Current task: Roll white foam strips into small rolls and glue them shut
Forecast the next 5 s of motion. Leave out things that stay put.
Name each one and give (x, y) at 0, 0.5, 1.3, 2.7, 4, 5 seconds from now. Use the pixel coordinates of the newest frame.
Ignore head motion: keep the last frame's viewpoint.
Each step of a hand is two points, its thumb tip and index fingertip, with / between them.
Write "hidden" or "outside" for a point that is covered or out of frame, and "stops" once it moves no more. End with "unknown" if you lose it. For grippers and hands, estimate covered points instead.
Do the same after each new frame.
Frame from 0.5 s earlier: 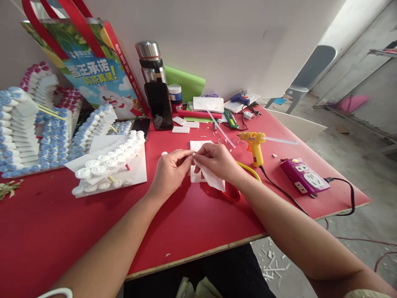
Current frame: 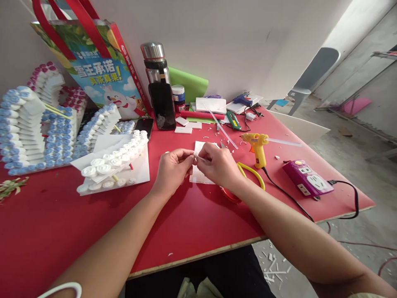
white foam strip: (197, 157) (213, 171) (213, 180) (214, 177) (196, 153) (204, 156)
right hand: (196, 160)/(204, 161) (199, 152)/(199, 155) (198, 157)/(202, 160) (198, 158)/(199, 162) (197, 159)/(202, 164) (198, 155)/(202, 161)

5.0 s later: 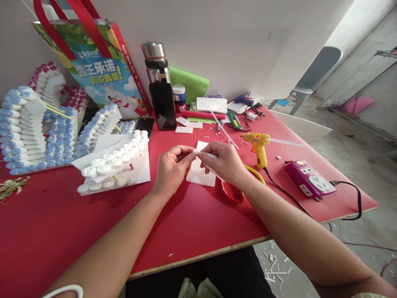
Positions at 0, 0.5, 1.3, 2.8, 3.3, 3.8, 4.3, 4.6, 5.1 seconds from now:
white foam strip: (205, 156) (211, 169) (214, 169) (209, 168) (214, 167) (216, 168) (215, 168) (214, 169) (213, 165)
right hand: (198, 155)/(203, 161) (199, 153)/(201, 159) (200, 155)/(201, 159) (200, 155)/(201, 159) (201, 156)/(202, 159) (200, 156)/(202, 159) (199, 156)/(200, 159) (198, 156)/(201, 159) (202, 147)/(203, 158)

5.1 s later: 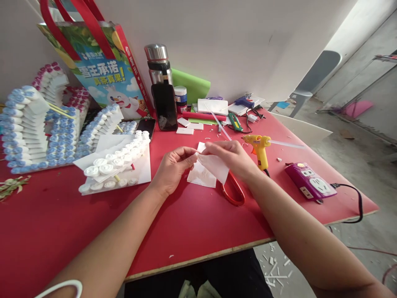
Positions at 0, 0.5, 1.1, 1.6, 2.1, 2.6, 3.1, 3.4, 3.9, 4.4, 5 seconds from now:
white foam strip: (215, 166) (208, 174) (207, 165) (203, 164) (207, 170) (202, 167) (205, 164) (207, 168) (209, 171) (207, 169) (207, 172)
left hand: (201, 157)/(199, 156) (200, 157)/(199, 155) (199, 155)/(198, 154) (200, 154)/(196, 153) (199, 155)/(198, 156) (201, 155)/(201, 155) (195, 152)/(197, 151) (197, 154)/(200, 152) (198, 158)/(202, 155) (196, 156)/(199, 154) (200, 158)/(203, 155)
right hand: (204, 148)/(205, 159) (200, 159)/(200, 163) (197, 157)/(203, 161) (201, 158)/(201, 161) (202, 157)/(204, 162) (201, 158)/(202, 163) (200, 151)/(201, 156) (201, 151)/(202, 161) (204, 158)/(204, 162) (200, 155)/(204, 163) (198, 162)/(197, 170)

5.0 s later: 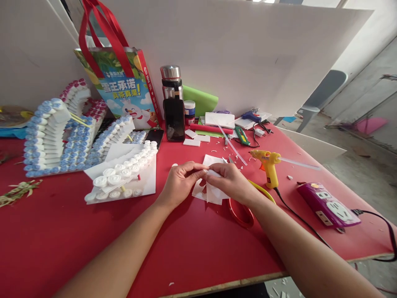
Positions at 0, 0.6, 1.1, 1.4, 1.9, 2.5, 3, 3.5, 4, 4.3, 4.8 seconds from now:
white foam strip: (215, 187) (214, 187) (208, 184) (207, 182) (208, 182) (215, 179) (213, 177) (210, 170) (208, 166) (208, 170) (210, 170)
right hand: (205, 176)/(204, 184) (206, 173)/(210, 185) (208, 174)/(212, 181) (208, 174)/(210, 181) (208, 173)/(211, 183) (208, 164)/(202, 172) (207, 169)/(206, 179) (206, 171)/(208, 176) (209, 170)/(209, 176) (211, 173)/(208, 177) (210, 170)/(214, 176)

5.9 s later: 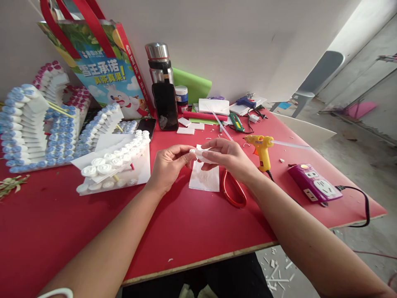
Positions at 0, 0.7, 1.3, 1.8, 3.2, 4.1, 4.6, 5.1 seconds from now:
white foam strip: (202, 155) (205, 157) (207, 166) (203, 157) (202, 158) (199, 155) (202, 156) (200, 159)
left hand: (197, 153)/(198, 150) (199, 156)/(198, 153) (201, 158)/(203, 154) (202, 158)/(199, 154) (203, 160)/(202, 156) (202, 157)/(201, 154) (203, 158)/(199, 156) (203, 163)/(201, 157)
right hand: (200, 153)/(201, 151) (201, 152)/(202, 158) (203, 159)/(201, 161) (202, 158)/(206, 163) (204, 160)/(206, 165) (201, 158)/(201, 164) (202, 159)/(205, 164) (202, 161)/(202, 167)

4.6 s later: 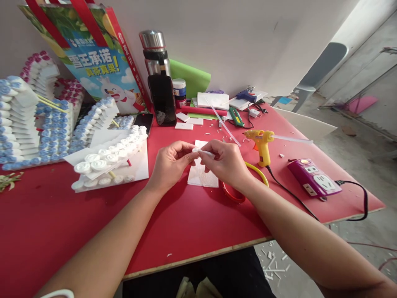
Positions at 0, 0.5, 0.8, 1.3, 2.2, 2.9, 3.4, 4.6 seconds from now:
right hand: (200, 154)/(203, 160) (200, 157)/(201, 163) (201, 157)/(198, 161) (204, 137)/(196, 154) (200, 154)/(201, 159) (199, 157)/(200, 161) (201, 147)/(196, 155) (200, 153)/(198, 159)

